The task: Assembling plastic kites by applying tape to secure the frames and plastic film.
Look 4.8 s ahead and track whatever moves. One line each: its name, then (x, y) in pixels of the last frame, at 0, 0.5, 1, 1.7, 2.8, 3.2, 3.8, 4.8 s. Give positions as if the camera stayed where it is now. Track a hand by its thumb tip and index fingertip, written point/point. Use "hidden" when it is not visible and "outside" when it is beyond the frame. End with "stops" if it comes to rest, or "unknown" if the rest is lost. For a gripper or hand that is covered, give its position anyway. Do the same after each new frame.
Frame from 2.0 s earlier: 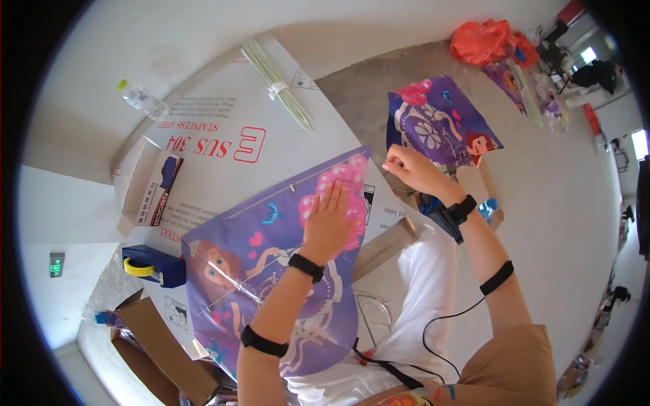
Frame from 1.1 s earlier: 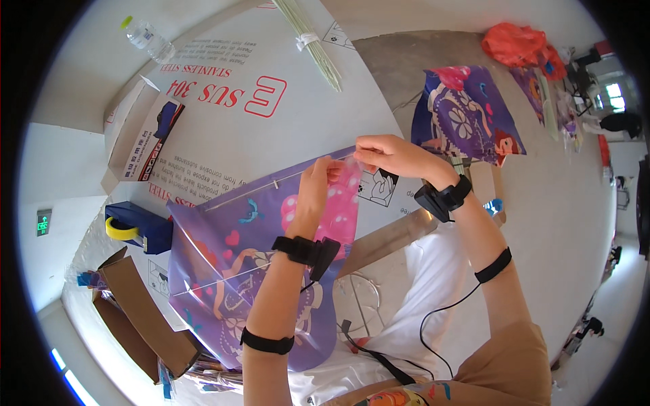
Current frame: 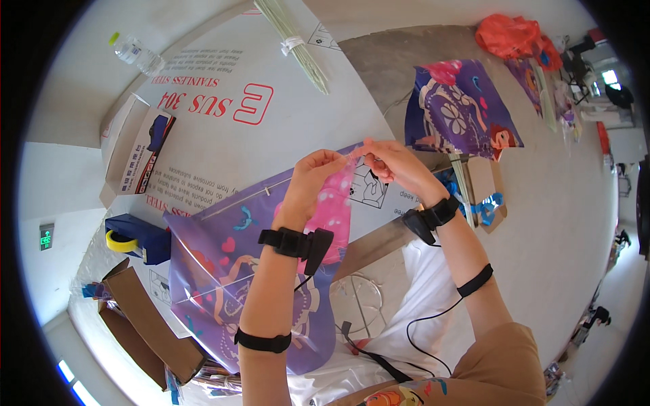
purple princess kite sheet: (249, 270) (255, 270) (256, 269) (257, 268) (259, 264) (263, 256) (286, 240) (276, 253)
thin white kite rod with clip: (218, 286) (218, 286) (218, 286) (218, 286) (218, 286) (218, 286) (246, 261) (242, 266)
thin white kite rod with clip: (269, 188) (271, 185) (271, 186) (271, 185) (276, 182) (289, 168) stops
left hand: (343, 160)/(343, 162) (337, 159)/(331, 166) (339, 155)/(329, 166) (339, 156)/(331, 164) (330, 165)/(317, 160) (285, 267)/(274, 246) (206, 270)/(202, 266) (207, 268)/(204, 268)
right hand: (368, 142)/(358, 157) (359, 148)/(366, 150) (358, 147)/(368, 149) (358, 146)/(369, 148) (376, 132)/(375, 127) (354, 141)/(348, 136) (419, 122)/(415, 128) (205, 181)/(208, 172)

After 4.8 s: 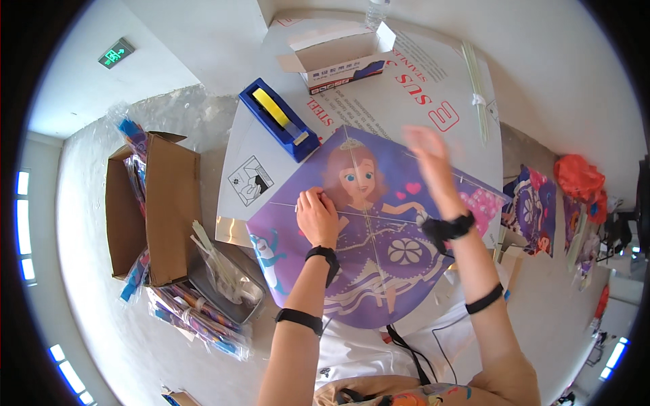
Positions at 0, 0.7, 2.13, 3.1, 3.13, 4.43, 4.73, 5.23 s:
left hand: (322, 195)/(319, 193) (330, 195)/(327, 192) (322, 196)/(320, 193) (320, 195)/(318, 193) (320, 195)/(318, 193) (321, 196)/(319, 194) (321, 197)/(320, 194) (336, 201)/(330, 193)
right hand: (410, 135)/(405, 131) (305, 115)/(309, 126) (465, 178)/(465, 179) (476, 185)/(486, 188) (476, 185)/(485, 188) (473, 182)/(478, 194) (472, 185)/(474, 197) (348, 127)/(355, 122)

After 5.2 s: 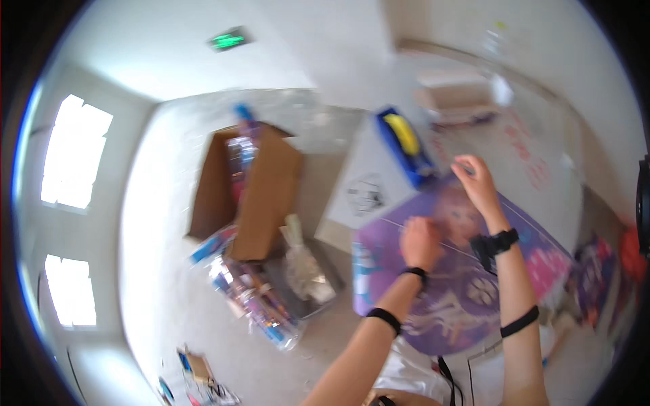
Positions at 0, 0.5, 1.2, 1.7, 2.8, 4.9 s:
right hand: (464, 169)/(470, 165) (437, 154)/(441, 162) (433, 155)/(437, 160) (455, 155)/(453, 154) (432, 174)/(431, 180) (533, 220)/(533, 222)

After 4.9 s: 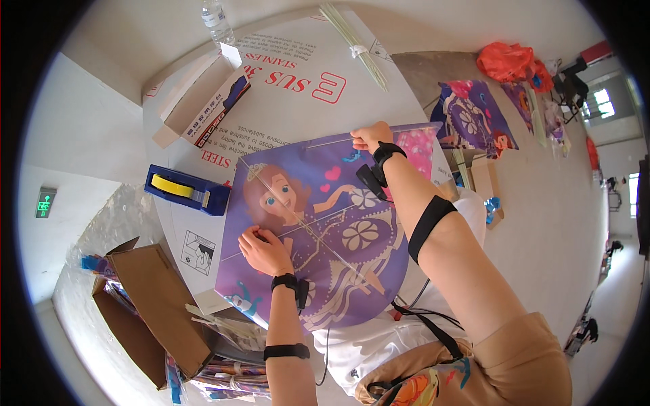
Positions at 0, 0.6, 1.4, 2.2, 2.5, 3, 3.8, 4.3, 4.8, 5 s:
purple princess kite sheet: (323, 227) (323, 227) (323, 227) (323, 227) (319, 228) (320, 219) (327, 205) (345, 172) (351, 172) (356, 194)
right hand: (354, 131)/(356, 132) (347, 145)/(358, 148) (375, 137)/(379, 136) (391, 151)/(387, 136) (383, 215)/(373, 194) (397, 181)/(398, 153) (391, 211)/(383, 214) (408, 186)/(399, 183) (431, 206)/(447, 185) (420, 198)/(429, 171)

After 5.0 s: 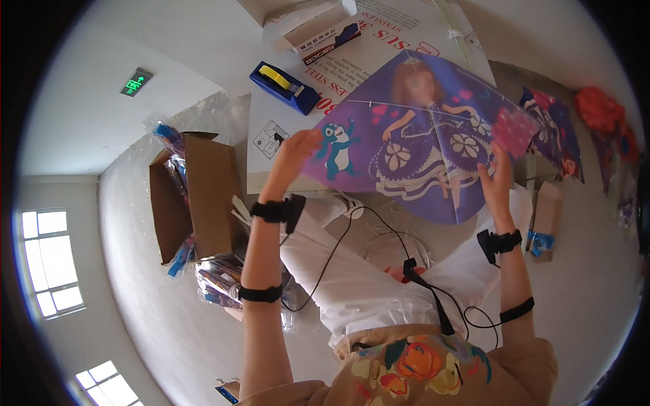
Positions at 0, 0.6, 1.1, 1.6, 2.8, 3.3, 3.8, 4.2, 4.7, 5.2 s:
thin white kite rod with clip: (414, 108) (411, 112) (402, 144) (422, 207) (398, 260) (365, 160) (363, 101) (335, 116) (322, 126) (320, 129)
left hand: (313, 139)/(320, 135) (389, 173)/(381, 147) (359, 161)/(363, 158) (385, 199)/(389, 189) (359, 221)/(364, 214) (374, 160)/(379, 156) (380, 172)/(372, 144) (363, 172)/(356, 151) (336, 165)/(335, 165) (344, 172)/(335, 163)
right hand: (480, 165)/(494, 143) (420, 117)/(421, 113) (422, 150)/(420, 147) (449, 201)/(451, 201) (441, 229)/(441, 229) (381, 168)/(376, 156) (371, 122)/(365, 114) (341, 135)/(336, 130) (338, 138)/(330, 133) (334, 138)/(329, 136)

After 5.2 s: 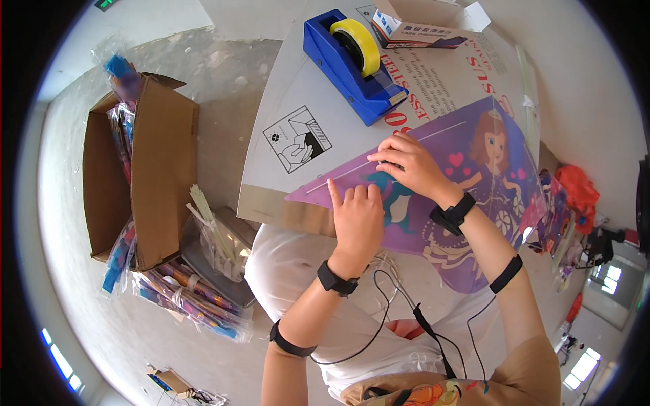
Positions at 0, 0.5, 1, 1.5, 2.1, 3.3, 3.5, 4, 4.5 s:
thin white kite rod with clip: (386, 157) (397, 141) (398, 145) (387, 158) (386, 155) (389, 152) stops
right hand: (381, 166)/(376, 160) (374, 168)/(370, 160) (380, 164)/(378, 158) (383, 160)/(382, 157) (382, 159)/(381, 154) (404, 150)/(404, 146) (401, 149)/(402, 146) stops

